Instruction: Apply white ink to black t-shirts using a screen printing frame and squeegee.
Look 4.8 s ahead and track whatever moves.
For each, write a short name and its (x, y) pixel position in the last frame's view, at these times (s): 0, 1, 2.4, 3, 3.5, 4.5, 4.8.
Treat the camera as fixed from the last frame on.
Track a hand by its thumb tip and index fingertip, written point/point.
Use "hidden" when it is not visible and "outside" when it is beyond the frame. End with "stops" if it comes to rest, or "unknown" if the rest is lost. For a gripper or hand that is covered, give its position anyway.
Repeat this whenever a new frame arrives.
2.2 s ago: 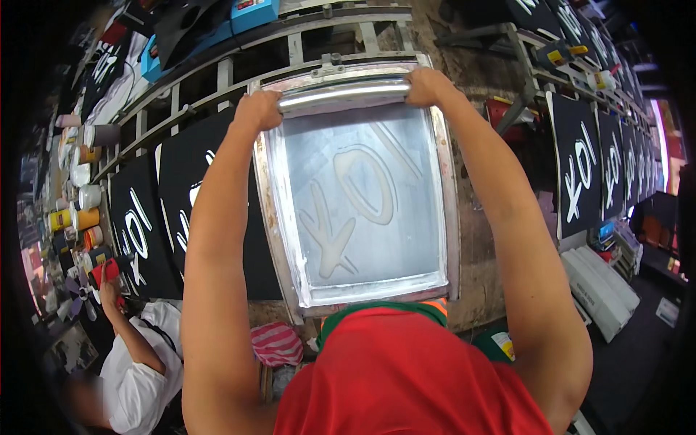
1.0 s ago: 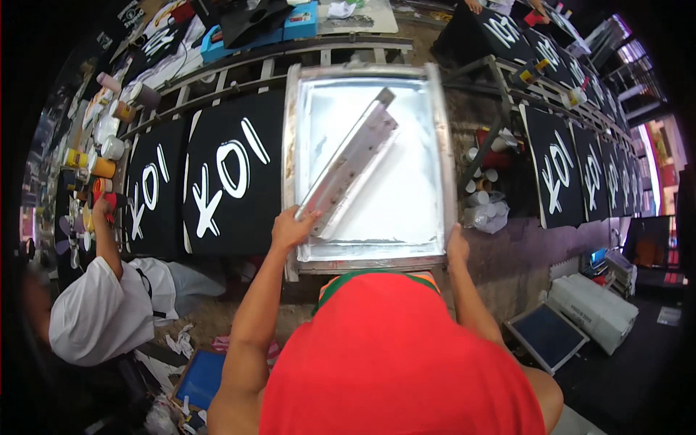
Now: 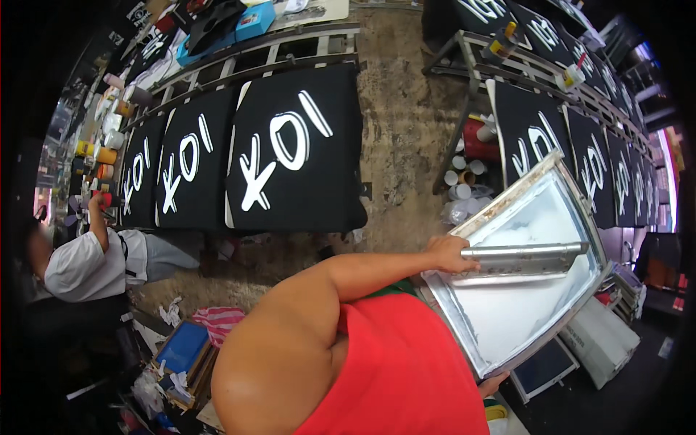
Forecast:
metal screen printing frame: (520, 266) (539, 167) (524, 162) stops
metal-handled squeegee: (520, 261) (544, 161) (516, 155) (533, 102) (544, 136) (563, 183) (566, 138)
left hand: (478, 265)/(466, 251) (525, 187)/(502, 186) (507, 190)/(488, 191) (502, 98)/(504, 90) (513, 100)/(518, 100) (559, 143)/(561, 145) (548, 92)/(553, 93)
right hand: (510, 366)/(493, 372) (582, 241)/(572, 245) (574, 206)/(573, 206) (561, 117)/(556, 109) (569, 170)/(566, 166) (564, 234)/(565, 234) (579, 182)/(575, 176)

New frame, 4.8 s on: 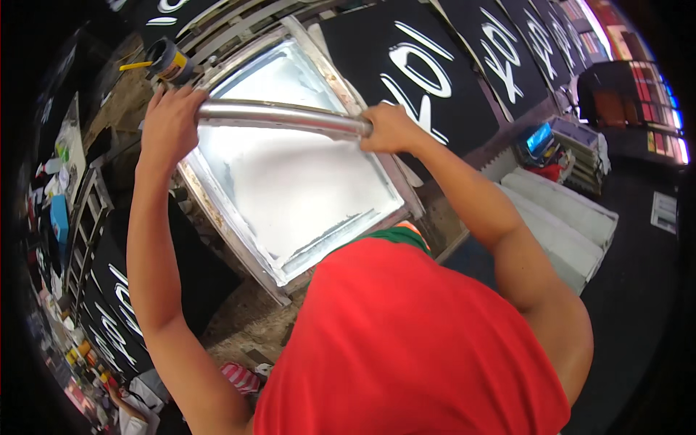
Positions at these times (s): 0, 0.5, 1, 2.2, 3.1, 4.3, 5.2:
metal-handled squeegee: (283, 116) (258, 120) (237, 88) (261, 208) (257, 128) (281, 158) (284, 160)
left hand: (190, 109)/(202, 94) (206, 175)/(208, 150) (181, 139)/(183, 130) (284, 268)/(270, 266) (244, 209)/(235, 200) (231, 201)/(229, 189) (232, 202)/(231, 190)
right hand: (367, 142)/(364, 129) (314, 86)/(307, 74) (305, 53)/(301, 43) (249, 131)/(238, 139) (290, 48)/(282, 48) (341, 123)/(332, 115) (345, 128)/(333, 117)

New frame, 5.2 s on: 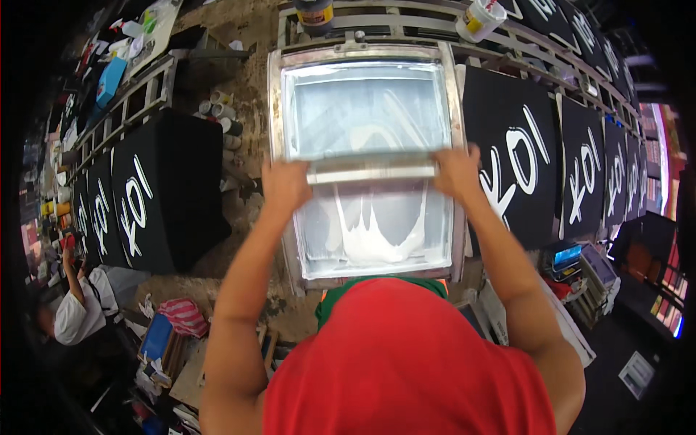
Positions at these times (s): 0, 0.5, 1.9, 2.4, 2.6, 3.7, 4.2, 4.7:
metal-handled squeegee: (372, 169) (370, 149) (373, 239) (367, 110) (362, 76) (370, 144) (374, 168) (367, 114)
left hand: (301, 177)/(305, 165) (300, 155)/(305, 146) (333, 243)/(310, 231) (299, 122)/(289, 103) (296, 83)/(298, 68) (295, 151)/(303, 137) (302, 176)/(305, 164) (292, 121)/(300, 107)
right hand: (439, 171)/(433, 155) (437, 154)/(431, 138) (416, 234)/(432, 215) (424, 113)/(435, 94) (419, 80)/(423, 63) (443, 148)/(439, 137) (444, 173)/(437, 158) (441, 120)/(433, 108)

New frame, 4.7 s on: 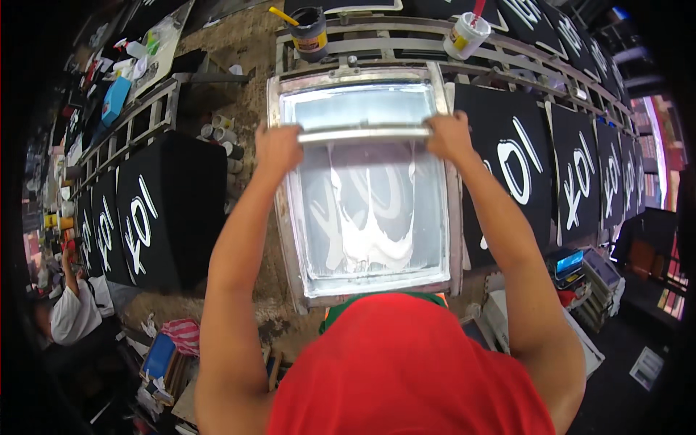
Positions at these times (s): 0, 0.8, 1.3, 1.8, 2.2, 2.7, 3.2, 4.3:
metal-handled squeegee: (363, 135) (377, 278) (374, 257) (363, 146) (356, 92) (356, 91) (357, 102) (341, 182)
left hand: (292, 143)/(299, 130) (325, 287)/(316, 269) (337, 260)/(314, 249) (307, 155)/(291, 141) (295, 102)/(294, 84) (294, 103)/(293, 87) (288, 111)/(294, 103) (311, 243)/(296, 236)
right hand: (434, 137)/(426, 126) (434, 278)/(435, 259) (414, 250)/(432, 231) (413, 146)/(428, 128) (405, 93)/(414, 76) (404, 95)/(414, 75) (421, 107)/(418, 97) (464, 229)/(458, 240)

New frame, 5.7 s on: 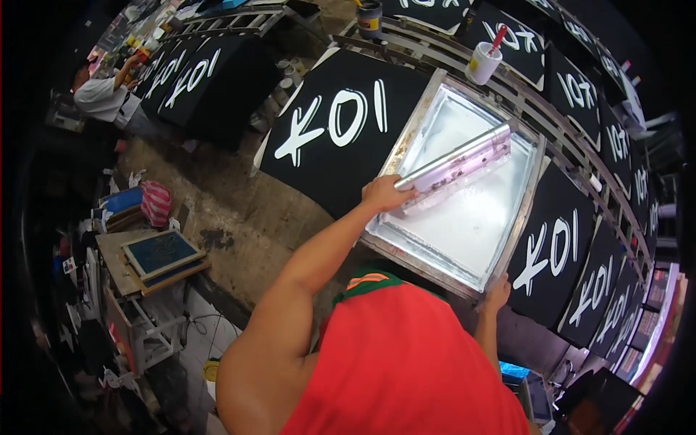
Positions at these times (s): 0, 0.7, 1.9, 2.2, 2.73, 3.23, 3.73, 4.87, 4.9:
metal-handled squeegee: (454, 165) (465, 178) (467, 168) (475, 145) (440, 227) (472, 163) (434, 244) (487, 113) (487, 115)
left hand: (418, 195)/(400, 184) (412, 186)/(401, 171) (419, 139)/(427, 134) (428, 117)/(435, 113) (387, 194)/(398, 188) (422, 137)/(428, 132) (393, 227)/(392, 206) (439, 92)/(444, 78) (439, 91)/(445, 78)
right hand: (506, 272)/(496, 276) (513, 227)/(534, 205) (507, 200)/(507, 185) (515, 177)/(512, 166) (479, 260)/(483, 245) (512, 194)/(509, 182) (471, 275)/(479, 261) (509, 137)/(525, 131) (511, 138)/(527, 132)

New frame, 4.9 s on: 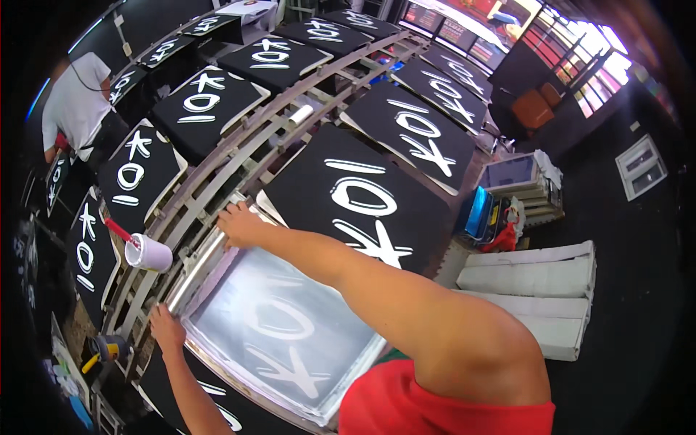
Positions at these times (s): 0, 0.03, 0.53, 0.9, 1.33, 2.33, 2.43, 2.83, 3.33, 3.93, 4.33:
metal-handled squeegee: (201, 270) (203, 269) (238, 300) (351, 375) (218, 287) (225, 289) (218, 281) (313, 351) (334, 367) (291, 341) (207, 278)
left hand: (179, 316)/(165, 307) (178, 314)/(165, 304) (211, 346)/(206, 339) (319, 416)/(310, 406) (191, 334)/(188, 318) (196, 334)/(193, 323) (189, 325)/(186, 313) (283, 396)/(276, 385) (315, 401)/(294, 402) (263, 368)/(244, 373) (184, 317)/(170, 307)
right hand: (228, 252)/(223, 225) (228, 249)/(223, 222) (277, 258)/(275, 252) (385, 327)/(372, 325) (256, 242)/(248, 239) (259, 245)/(251, 242) (253, 239)/(243, 235) (352, 304)/(337, 301) (365, 331)/(354, 312) (307, 307)/(310, 280) (232, 251)/(229, 228)

